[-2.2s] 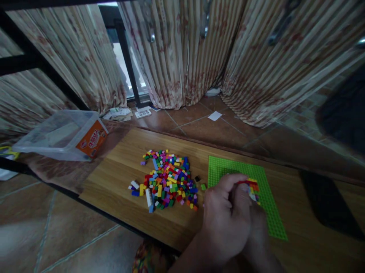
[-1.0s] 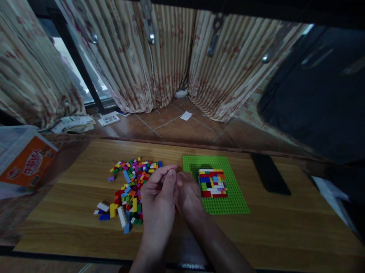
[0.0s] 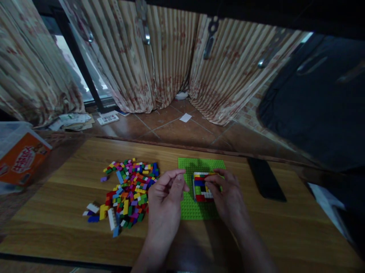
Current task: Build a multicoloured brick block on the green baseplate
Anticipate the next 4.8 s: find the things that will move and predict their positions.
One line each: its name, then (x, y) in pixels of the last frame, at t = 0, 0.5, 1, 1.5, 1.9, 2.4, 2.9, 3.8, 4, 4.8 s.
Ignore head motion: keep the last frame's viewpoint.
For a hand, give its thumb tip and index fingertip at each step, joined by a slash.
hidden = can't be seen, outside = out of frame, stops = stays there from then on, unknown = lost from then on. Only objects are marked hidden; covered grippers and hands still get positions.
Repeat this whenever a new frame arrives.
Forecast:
small white brick: hidden hidden hidden hidden hidden hidden hidden (159, 188) (165, 192) (176, 195)
small green brick: hidden hidden hidden hidden hidden hidden hidden (162, 187) (166, 190) (168, 195)
left hand: (185, 176)/(186, 172) (182, 176)/(184, 174) (169, 172)/(172, 170) (95, 171)/(98, 166) (79, 174)/(83, 168) (73, 175)/(78, 170) (73, 175)/(79, 170) (152, 185)/(156, 176) (165, 190)/(172, 192) (169, 192)/(169, 196)
right hand: (208, 181)/(204, 182) (209, 180)/(208, 179) (212, 179)/(211, 179) (167, 208)/(160, 206) (140, 226)/(131, 221) (138, 220)/(133, 212) (125, 231)/(123, 224) (163, 185)/(160, 187) (168, 186)/(167, 192) (178, 194)/(178, 184)

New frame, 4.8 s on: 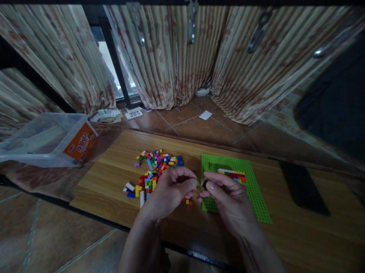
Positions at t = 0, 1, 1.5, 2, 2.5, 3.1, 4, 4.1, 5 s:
left hand: (200, 180)/(199, 184) (176, 171)/(176, 171) (179, 170)/(176, 168) (165, 154)/(164, 156) (129, 153)/(134, 155) (116, 155)/(121, 157) (106, 156)/(113, 159) (107, 156)/(114, 159) (100, 160)/(101, 159)
right hand: (207, 183)/(206, 175) (233, 181)/(231, 179) (234, 181)/(234, 181) (257, 173)/(259, 171) (206, 188)/(203, 185) (196, 190)/(193, 180) (188, 193)/(188, 191) (189, 191)/(188, 185) (150, 212)/(147, 196)

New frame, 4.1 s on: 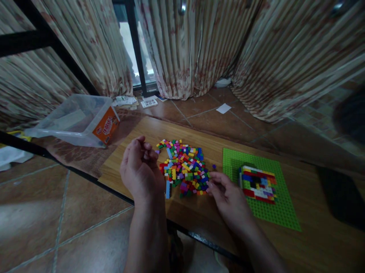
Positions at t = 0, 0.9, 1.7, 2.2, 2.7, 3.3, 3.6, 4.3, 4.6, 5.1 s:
long light blue brick: (168, 190) (168, 190) (168, 190) (172, 184) (177, 181) (211, 175) (212, 178) (280, 184) (274, 188) (273, 187)
left hand: (139, 137)/(144, 141) (130, 141)/(132, 140) (135, 140)/(138, 140) (133, 138)/(137, 140) (144, 138)/(145, 140) (206, 166)/(204, 176) (204, 163)/(202, 176) (192, 159)/(191, 160) (236, 174)/(237, 174) (257, 194)/(252, 180)
right hand: (210, 183)/(208, 177) (169, 198)/(167, 182) (170, 197)/(173, 188) (173, 190)/(174, 186) (183, 184)/(180, 183) (212, 180)/(206, 174) (219, 182)/(209, 180) (290, 191)/(281, 188) (281, 191)/(274, 189) (288, 188)/(284, 186)

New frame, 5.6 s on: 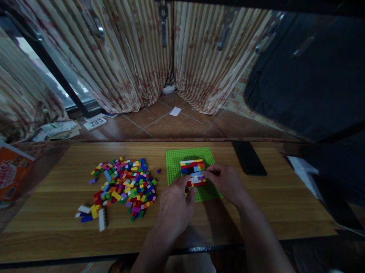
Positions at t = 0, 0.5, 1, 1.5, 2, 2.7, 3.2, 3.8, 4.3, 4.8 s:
long light blue brick: (197, 174) (195, 173) (191, 173) stops
left hand: (193, 188)/(192, 178) (193, 188)/(190, 175) (188, 186)/(184, 175) (183, 180)/(186, 178) (182, 173)/(184, 183) (167, 165)/(171, 175) (122, 161)/(127, 164) (69, 173)/(78, 171) (46, 178)/(59, 176) (29, 181)/(44, 179)
right hand: (204, 172)/(204, 176) (202, 172)/(203, 175) (197, 171)/(197, 174) (196, 172)/(197, 174) (196, 172)/(196, 175) (217, 158)/(217, 161) (196, 161)/(202, 157) (190, 166)/(196, 158) (154, 186)/(151, 180) (142, 166)/(141, 161)

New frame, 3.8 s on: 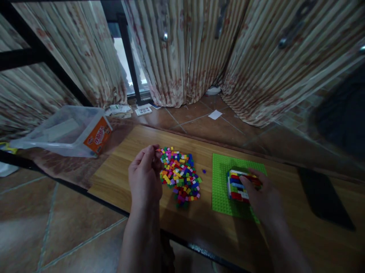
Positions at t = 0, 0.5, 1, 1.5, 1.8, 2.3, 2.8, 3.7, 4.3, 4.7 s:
small blue brick: hidden hidden (189, 156) (190, 162) (217, 165) (241, 173) (235, 177) stops
left hand: (157, 147)/(160, 147) (144, 146)/(147, 147) (134, 145)/(137, 145) (138, 145)/(140, 145) (152, 145)/(153, 146) (189, 151)/(186, 152) (196, 154)/(193, 154) (196, 153)/(193, 154) (194, 153)/(192, 153) (192, 154)/(190, 154)
right hand: (242, 176)/(247, 169) (208, 182)/(204, 175) (193, 159)/(191, 154) (190, 163)/(190, 163) (217, 169)/(215, 165) (246, 175)/(241, 172) (241, 177)/(234, 178) (241, 177)/(236, 178) (240, 173)/(247, 168) (238, 172)/(242, 169)

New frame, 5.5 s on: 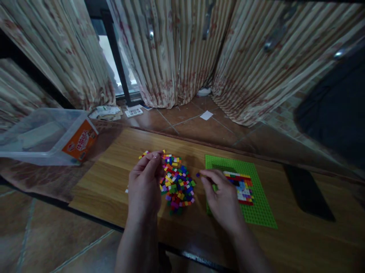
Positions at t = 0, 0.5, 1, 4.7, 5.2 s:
small white brick: hidden (173, 179) (181, 179) hidden hidden
left hand: (164, 156)/(163, 155) (150, 154)/(152, 156) (139, 155)/(142, 155) (164, 155)/(161, 153) (164, 155)/(161, 154)
right hand: (206, 177)/(199, 173) (174, 183)/(170, 176) (183, 180)/(180, 179) (257, 192)/(256, 189) (252, 190)/(253, 187)

